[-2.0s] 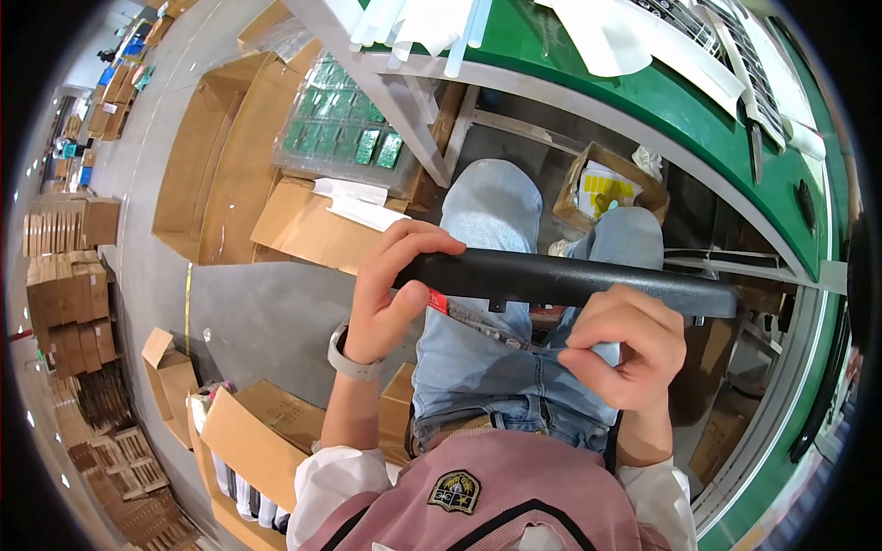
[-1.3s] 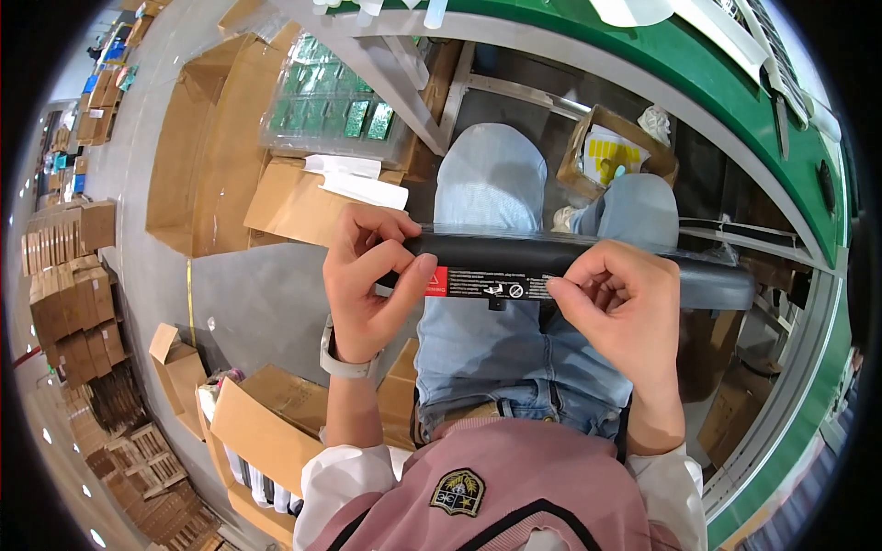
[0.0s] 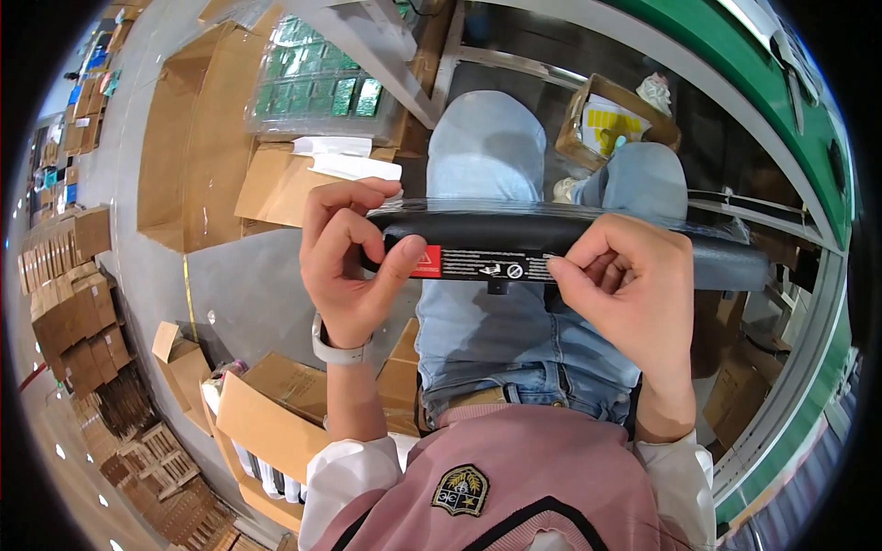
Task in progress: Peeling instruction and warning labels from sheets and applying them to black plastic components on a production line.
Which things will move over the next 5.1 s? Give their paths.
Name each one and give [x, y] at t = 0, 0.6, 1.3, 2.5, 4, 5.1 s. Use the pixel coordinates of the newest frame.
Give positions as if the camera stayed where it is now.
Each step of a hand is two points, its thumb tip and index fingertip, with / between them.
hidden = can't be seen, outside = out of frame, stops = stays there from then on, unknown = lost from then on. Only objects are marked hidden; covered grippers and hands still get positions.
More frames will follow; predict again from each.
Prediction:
black plastic component: [558, 248] [570, 246] [591, 244] [803, 422] hidden hidden
white sheet of warning labels: outside outside outside outside outside [697, 57]
black and red warning label: [482, 264] [486, 266] [495, 252] hidden hidden hidden
left hand: [422, 236]/[374, 255] [417, 236]/[373, 257] [430, 224]/[388, 244] [529, 204]/[533, 211] unknown
right hand: [561, 262]/[584, 273] [559, 266]/[586, 271] [500, 302]/[466, 245] [771, 453]/[769, 453] [756, 45]/[728, 1] [606, 290]/[716, 225]

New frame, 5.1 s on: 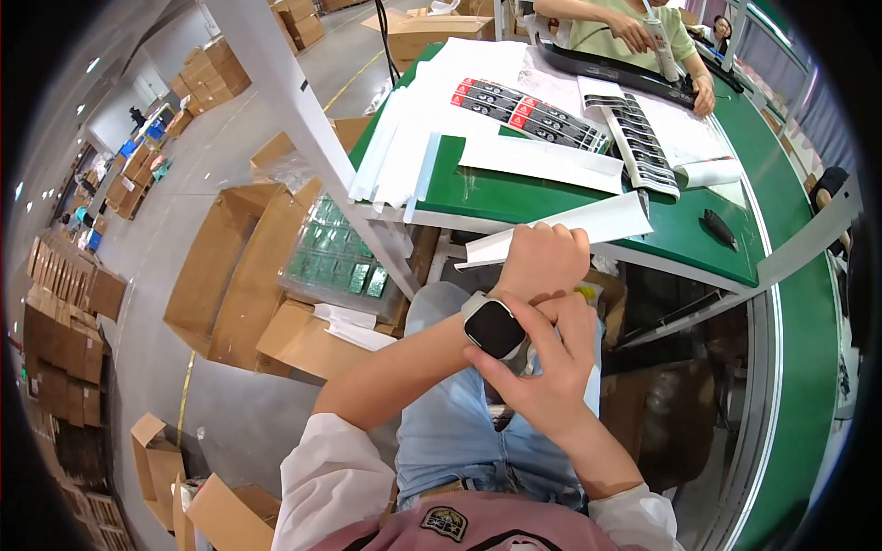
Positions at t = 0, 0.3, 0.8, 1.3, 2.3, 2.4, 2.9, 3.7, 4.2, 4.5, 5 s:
black plastic component: hidden hidden hidden hidden hidden hidden hidden [791, 498] [764, 446] [686, 463] [535, 387]
white sheet of warning labels: [558, 227] [586, 228] [491, 223] [486, 269] [539, 352] [538, 354] [501, 329] [503, 149] stops
black and red warning label: hidden hidden hidden hidden hidden hidden [578, 319] [799, 471] [748, 404] [787, 362] [572, 307]
left hand: [553, 256]/[555, 252] [558, 257]/[555, 251] [487, 236]/[481, 222] [532, 348]/[545, 310] [558, 339]/[575, 323] [560, 339]/[574, 324] [556, 253]/[567, 231] [631, 234]/[633, 233] [689, 430]/[727, 390] [522, 389]/[581, 391] [428, 405]/[451, 372]
right hand: [479, 349]/[506, 302] [490, 351]/[526, 299] [597, 293]/[584, 272] [574, 314]/[581, 285] [588, 351]/[597, 336] [589, 352]/[597, 337] [607, 340]/[621, 337] [747, 495]/[788, 486] [641, 492]/[711, 465] [722, 468]/[768, 438] [585, 404]/[594, 358]

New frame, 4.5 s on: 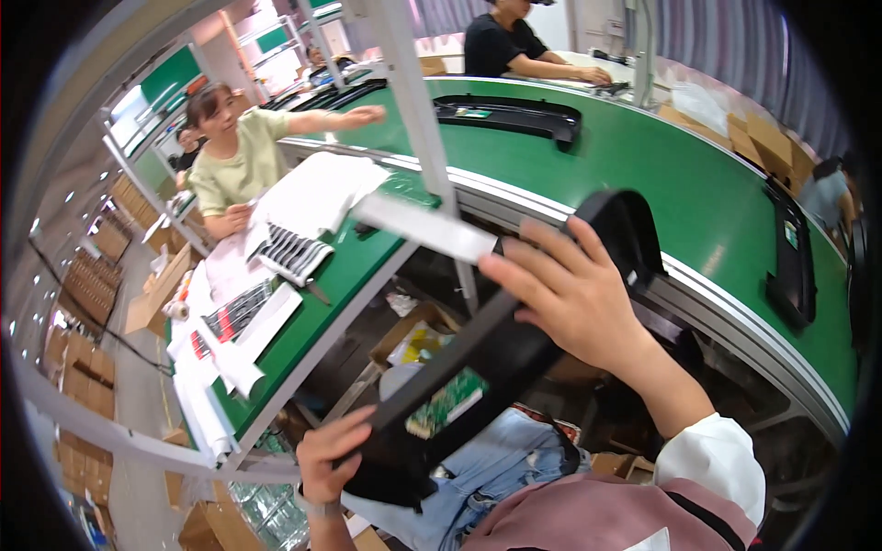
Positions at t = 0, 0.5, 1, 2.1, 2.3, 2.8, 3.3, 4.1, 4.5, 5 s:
black plastic component: [489, 358] [366, 447] [346, 470] [368, 480] [366, 481] [379, 472] [376, 472] [383, 435] [538, 157] [593, 152]
black and red warning label: [425, 229] [349, 386] [351, 496] [370, 505] [368, 508] [368, 508] [366, 508] [362, 507] hidden hidden
left hand: [360, 462]/[371, 427] [370, 523]/[352, 495] [319, 529]/[333, 515] [355, 527]/[348, 539] [355, 527]/[344, 543] [355, 530]/[341, 549] [353, 529]/[341, 550] [337, 532]/[335, 546] [300, 504]/[308, 508] [360, 500]/[363, 507]
right hand: [527, 313]/[482, 269] [434, 412]/[388, 392] [371, 464]/[368, 459] [388, 475]/[387, 470] [388, 473]/[387, 469] [386, 478]/[385, 472] [382, 475]/[385, 466] [463, 353]/[440, 350] [649, 237]/[652, 241] [641, 141]/[643, 135]

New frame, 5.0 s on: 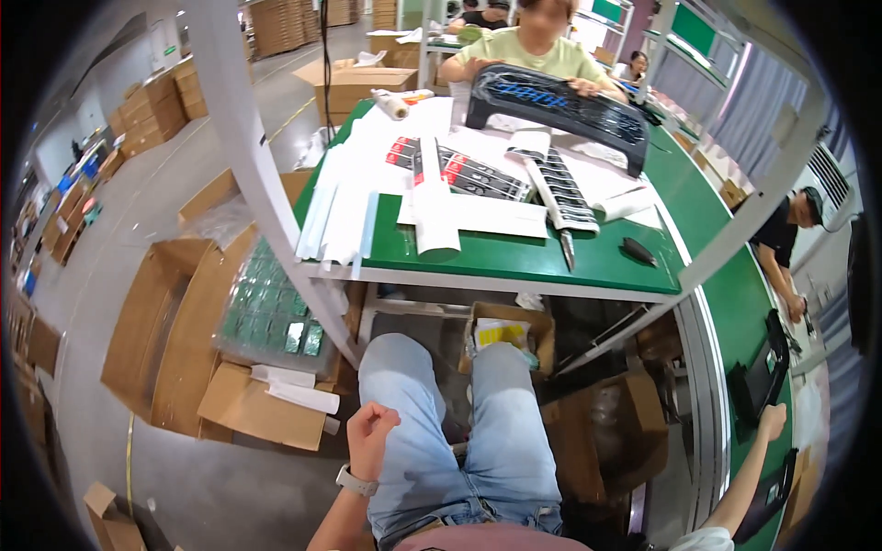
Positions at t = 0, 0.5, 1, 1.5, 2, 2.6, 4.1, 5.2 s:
black plastic component: [761, 375] [772, 353] [772, 353] [772, 353] [772, 353] hidden hidden hidden
white sheet of warning labels: [433, 200] [433, 200] [420, 324] [474, 362] [468, 378] [420, 359] [440, 190] [440, 190]
black and red warning label: hidden hidden hidden hidden hidden [561, 364] hidden [633, 358]
left hand: [400, 410]/[396, 417] [472, 392]/[468, 391] [407, 313]/[384, 272] [485, 375]/[488, 334] [469, 386]/[478, 362] [412, 306]/[416, 302] [660, 461]/[688, 407] [397, 414]/[402, 392]
right hand: [783, 406]/[787, 403] [475, 271]/[492, 209] [464, 389]/[451, 375] [510, 360]/[517, 326] [505, 373]/[508, 353] [594, 370]/[602, 364] unknown

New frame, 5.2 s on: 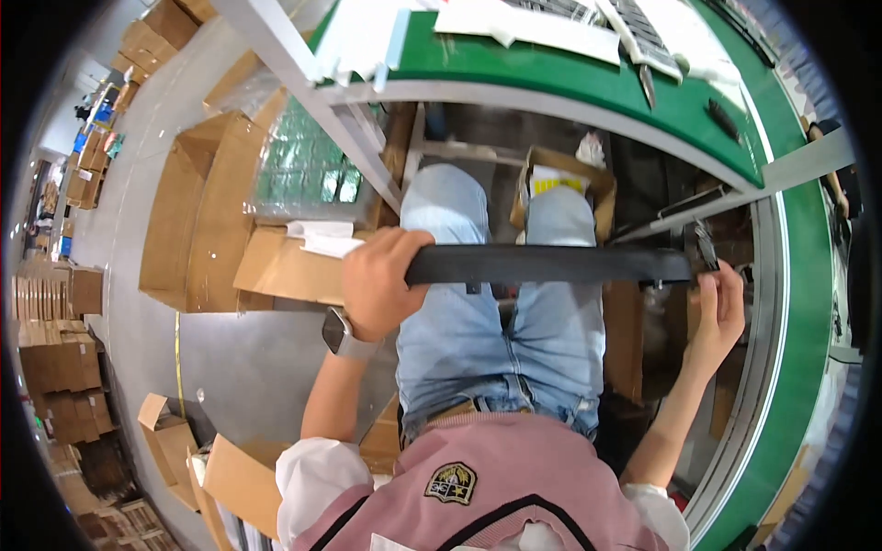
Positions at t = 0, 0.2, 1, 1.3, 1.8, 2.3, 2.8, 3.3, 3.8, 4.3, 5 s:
black plastic component: [549, 263] [526, 266] [519, 276] [519, 272] [516, 282] [514, 287] [519, 292] [516, 291] [522, 286] [552, 279] [809, 392]
black and red warning label: [704, 248] [573, 230] [480, 282] [477, 274] [469, 278] [469, 283] [466, 285] [465, 285] [451, 286] [442, 277] hidden
left hand: [423, 272]/[430, 244] [447, 296]/[441, 241] [424, 283]/[409, 280] [421, 284]/[406, 283] [421, 279]/[403, 285] [418, 286]/[397, 288] [416, 284]/[378, 283] [416, 284]/[376, 282] [413, 275]/[375, 282] [386, 265]/[367, 261] [475, 243]/[473, 236]
right hand: [705, 277]/[714, 261] [630, 279]/[628, 269] [539, 273]/[542, 267] [534, 272]/[539, 270] [523, 273]/[536, 272] [520, 278]/[532, 277] [519, 280]/[531, 279] [518, 281]/[533, 282] [462, 311]/[434, 275] [646, 288]/[643, 260] [794, 440]/[794, 441]

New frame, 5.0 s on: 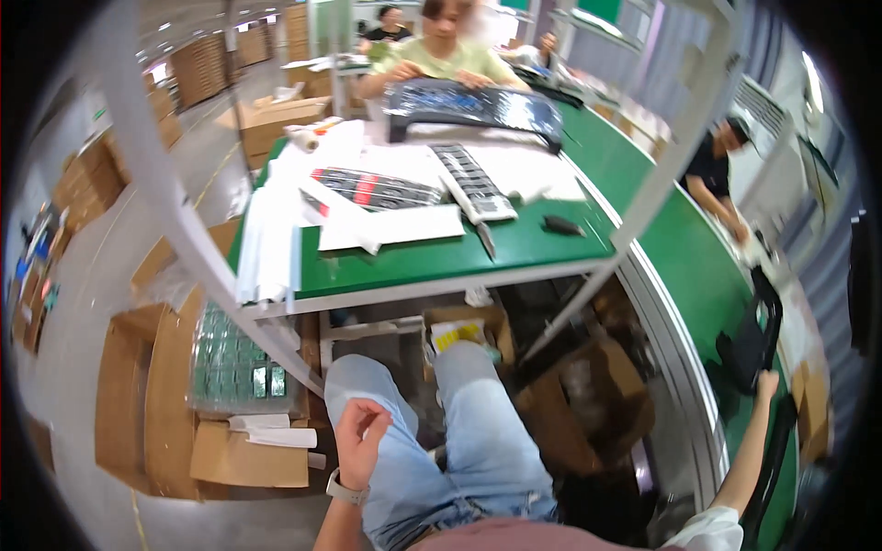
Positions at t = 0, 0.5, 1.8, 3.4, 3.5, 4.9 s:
black plastic component: [751, 335] [726, 318] hidden hidden hidden hidden
white sheet of warning labels: [345, 214] [345, 214] [369, 320] [269, 251] stops
black and red warning label: hidden hidden hidden [241, 370] [252, 363] [770, 370]
left hand: [380, 411]/[376, 406] [398, 407]/[395, 403] [337, 382]/[332, 366] [242, 416]/[233, 406] [244, 415]/[236, 405] [367, 398]/[367, 394]
right hand: [766, 372]/[767, 373] [462, 238]/[463, 198] [364, 368]/[352, 361] [288, 258]/[287, 257] [295, 269]/[293, 279] [731, 427]/[764, 394]

